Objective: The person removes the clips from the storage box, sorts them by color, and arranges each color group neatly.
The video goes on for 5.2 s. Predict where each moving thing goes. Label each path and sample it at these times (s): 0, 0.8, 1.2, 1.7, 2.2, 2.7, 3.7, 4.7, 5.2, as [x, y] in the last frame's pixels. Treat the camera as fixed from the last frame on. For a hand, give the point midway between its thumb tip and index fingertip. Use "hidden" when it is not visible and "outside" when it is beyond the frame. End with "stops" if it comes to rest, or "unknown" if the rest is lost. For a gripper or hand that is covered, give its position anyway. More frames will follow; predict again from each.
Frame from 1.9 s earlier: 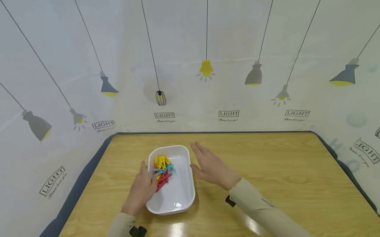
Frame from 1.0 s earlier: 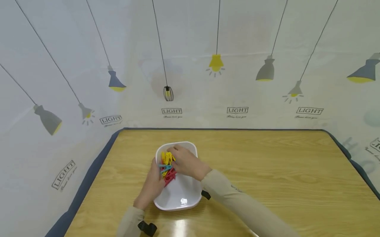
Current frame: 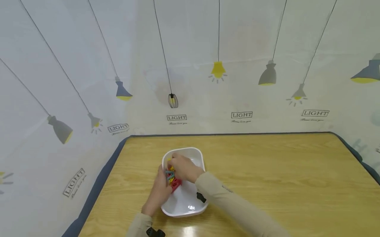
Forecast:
yellow clothes clip: hidden hidden [176, 162] [176, 157] [188, 152] [210, 149] [221, 159] hidden hidden
right hand: [174, 169] [176, 162] [184, 160] [180, 153] [193, 151] [213, 149] [223, 158] [210, 148] [195, 144]

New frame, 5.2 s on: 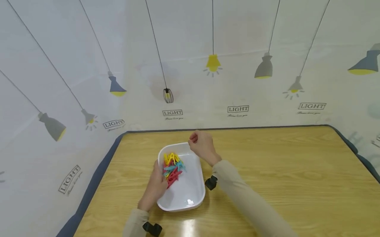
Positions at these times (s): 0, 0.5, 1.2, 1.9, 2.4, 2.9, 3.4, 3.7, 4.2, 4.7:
yellow clothes clip: [173, 158] [173, 158] [171, 158] [172, 156] [174, 147] [181, 143] [198, 141] [206, 143] [217, 147] [223, 152]
right hand: [190, 139] [178, 145] [176, 159] [177, 158] [180, 150] [187, 145] [203, 144] [211, 146] [220, 150] [226, 155]

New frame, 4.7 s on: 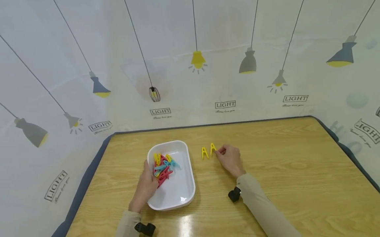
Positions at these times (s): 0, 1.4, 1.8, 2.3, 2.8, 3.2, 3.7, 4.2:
right hand: [215, 151] [189, 141] [174, 139] [161, 142] [159, 146] [156, 151] [157, 152] [162, 149]

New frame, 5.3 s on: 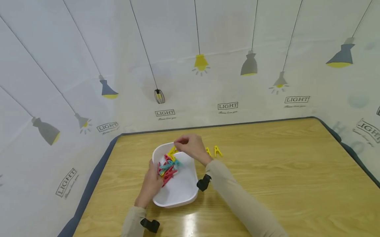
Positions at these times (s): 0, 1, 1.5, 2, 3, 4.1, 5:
yellow clothes clip: [172, 152] [195, 142] [211, 143] [221, 145] [229, 149] stops
right hand: [176, 143] [201, 138] [217, 141] [228, 145] [233, 151] [205, 138] [175, 141]

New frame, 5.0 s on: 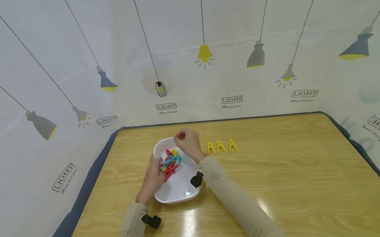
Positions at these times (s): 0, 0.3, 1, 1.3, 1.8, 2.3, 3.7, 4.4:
light blue clothes clip: [167, 163] [167, 163] [163, 166] [165, 165] [170, 153] [166, 144] [214, 156] [212, 161]
right hand: [177, 137] [169, 145] [162, 159] [165, 159] [173, 146] [172, 141] [219, 154] [217, 163]

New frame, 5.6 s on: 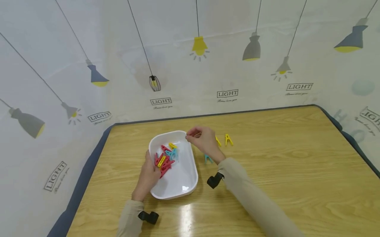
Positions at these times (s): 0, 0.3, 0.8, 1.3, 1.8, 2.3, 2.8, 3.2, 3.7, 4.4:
red clothes clip: [157, 159] [157, 159] [157, 159] [157, 159] [157, 160] [159, 163] [160, 162] [160, 155] [161, 150] [169, 145]
right hand: [187, 136] [175, 134] [161, 136] [157, 144] [158, 151] [159, 155] [161, 154] [166, 147] [169, 144] [179, 140]

